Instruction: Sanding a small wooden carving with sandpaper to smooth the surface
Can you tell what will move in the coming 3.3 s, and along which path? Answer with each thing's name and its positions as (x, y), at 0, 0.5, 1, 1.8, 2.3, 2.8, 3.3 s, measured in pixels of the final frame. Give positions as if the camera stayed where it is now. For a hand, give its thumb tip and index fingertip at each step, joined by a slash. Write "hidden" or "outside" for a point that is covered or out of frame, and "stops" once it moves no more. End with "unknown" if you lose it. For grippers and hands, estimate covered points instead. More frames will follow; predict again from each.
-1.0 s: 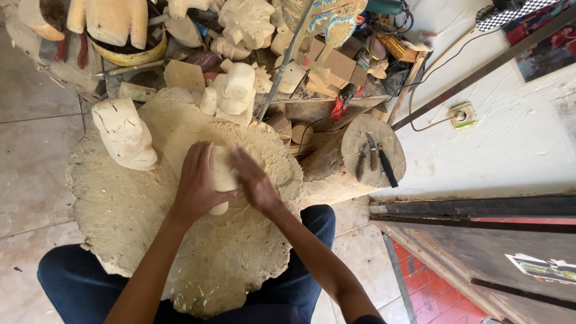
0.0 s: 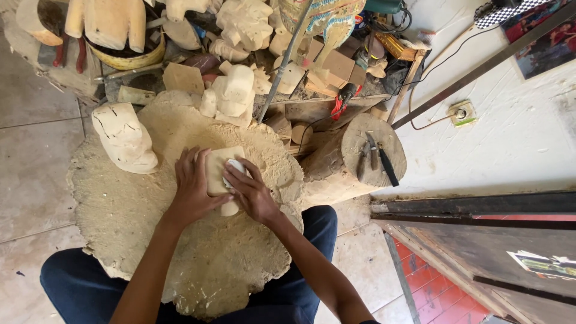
small piece of sandpaper: (235, 167) (230, 162) (230, 158) (236, 163) (240, 165) (233, 161) (226, 156)
left hand: (234, 202)/(210, 149) (235, 200)/(210, 150) (236, 200)/(207, 148) (239, 201)/(208, 145) (225, 188)/(189, 143) (235, 196)/(207, 148) (237, 194)/(204, 151)
right hand: (228, 188)/(221, 170) (232, 182)/(224, 172) (233, 171)/(226, 163) (254, 152)/(249, 144) (239, 167)/(234, 159) (220, 182)/(215, 175) (229, 159)/(221, 150)

